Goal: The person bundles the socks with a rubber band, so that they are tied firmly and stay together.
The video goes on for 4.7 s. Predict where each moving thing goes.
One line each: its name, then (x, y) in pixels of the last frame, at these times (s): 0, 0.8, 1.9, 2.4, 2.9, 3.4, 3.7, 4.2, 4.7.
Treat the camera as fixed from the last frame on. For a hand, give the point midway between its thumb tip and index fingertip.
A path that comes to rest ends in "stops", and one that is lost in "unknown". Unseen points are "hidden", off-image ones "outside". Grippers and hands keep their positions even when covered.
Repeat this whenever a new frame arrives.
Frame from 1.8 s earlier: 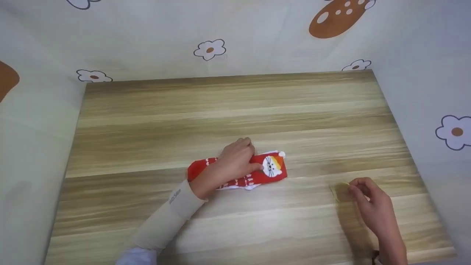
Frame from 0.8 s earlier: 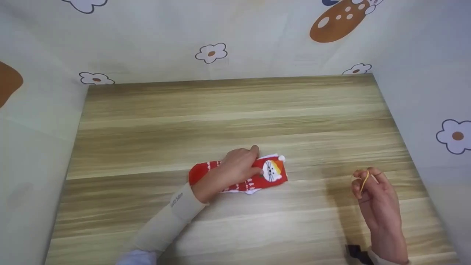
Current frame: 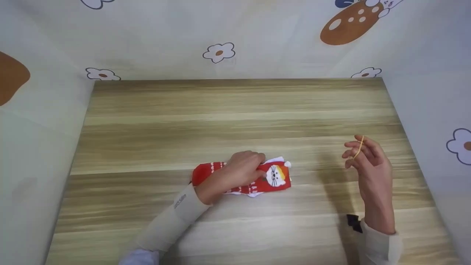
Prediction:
stack of red and white socks: (243, 177) (245, 175) (247, 171) (248, 170) (249, 171) (250, 172) (250, 172) (253, 171) (255, 171)
yellow rubber band: (359, 147) (335, 154) (304, 163) (299, 164) (294, 165) (290, 167) (287, 168) (284, 168) (287, 174)
left hand: (264, 174) (268, 172) (272, 169) (273, 169) (275, 171) (275, 173) (276, 173) (280, 174) (282, 175)
right hand: (350, 145) (328, 153) (299, 165) (293, 165) (288, 167) (284, 168) (281, 169) (278, 170) (281, 175)

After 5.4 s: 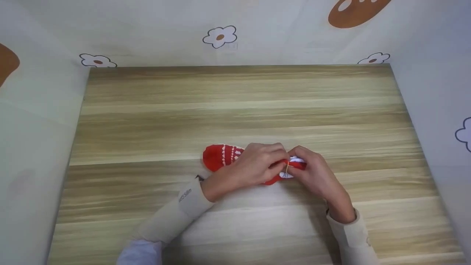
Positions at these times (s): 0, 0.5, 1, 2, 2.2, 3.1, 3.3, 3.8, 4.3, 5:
stack of red and white socks: (255, 163) (257, 160) (260, 162) (257, 160) (257, 160) (259, 159) (258, 161) (257, 161) (257, 161) (254, 150)
yellow rubber band: (287, 167) (290, 162) (290, 162) (289, 159) (289, 159) (291, 163) (289, 167) (289, 169) (288, 170) (281, 145)
left hand: (287, 166) (284, 153) (287, 155) (283, 151) (283, 150) (283, 167) (279, 172) (280, 176) (278, 175) (275, 151)
right hand: (282, 167) (285, 162) (283, 160) (290, 153) (290, 153) (292, 155) (293, 163) (300, 158) (310, 148) (301, 152)

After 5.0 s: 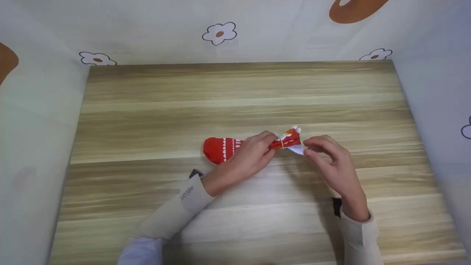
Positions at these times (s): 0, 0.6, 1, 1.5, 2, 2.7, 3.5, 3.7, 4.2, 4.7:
stack of red and white socks: (254, 147) (256, 150) (256, 150) (253, 146) (245, 140) (244, 139) (242, 139) (242, 141) (242, 146) (241, 149)
yellow rubber band: (282, 142) (284, 142) (284, 145) (280, 148) (272, 152) (274, 160) (276, 154) (274, 154) (274, 147) (273, 143)
left hand: (276, 149) (278, 150) (281, 151) (275, 141) (262, 128) (261, 126) (259, 126) (259, 129) (262, 136) (265, 140)
right hand: (302, 150) (284, 154) (283, 155) (279, 165) (278, 178) (272, 171) (282, 150) (279, 152) (276, 151) (273, 148)

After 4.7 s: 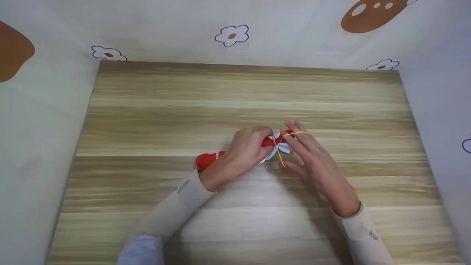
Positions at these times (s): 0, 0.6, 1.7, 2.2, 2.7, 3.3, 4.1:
stack of red and white socks: (247, 150) (254, 155) (260, 151) (263, 146) (258, 145) (242, 151) (241, 161)
yellow rubber band: (280, 146) (287, 147) (290, 144) (291, 146) (283, 145) (276, 152) (276, 157)
left hand: (271, 143) (281, 151) (272, 152) (275, 148) (270, 148) (251, 159) (238, 167)
right hand: (279, 151) (282, 148) (288, 148) (288, 148) (284, 149) (277, 160) (276, 169)

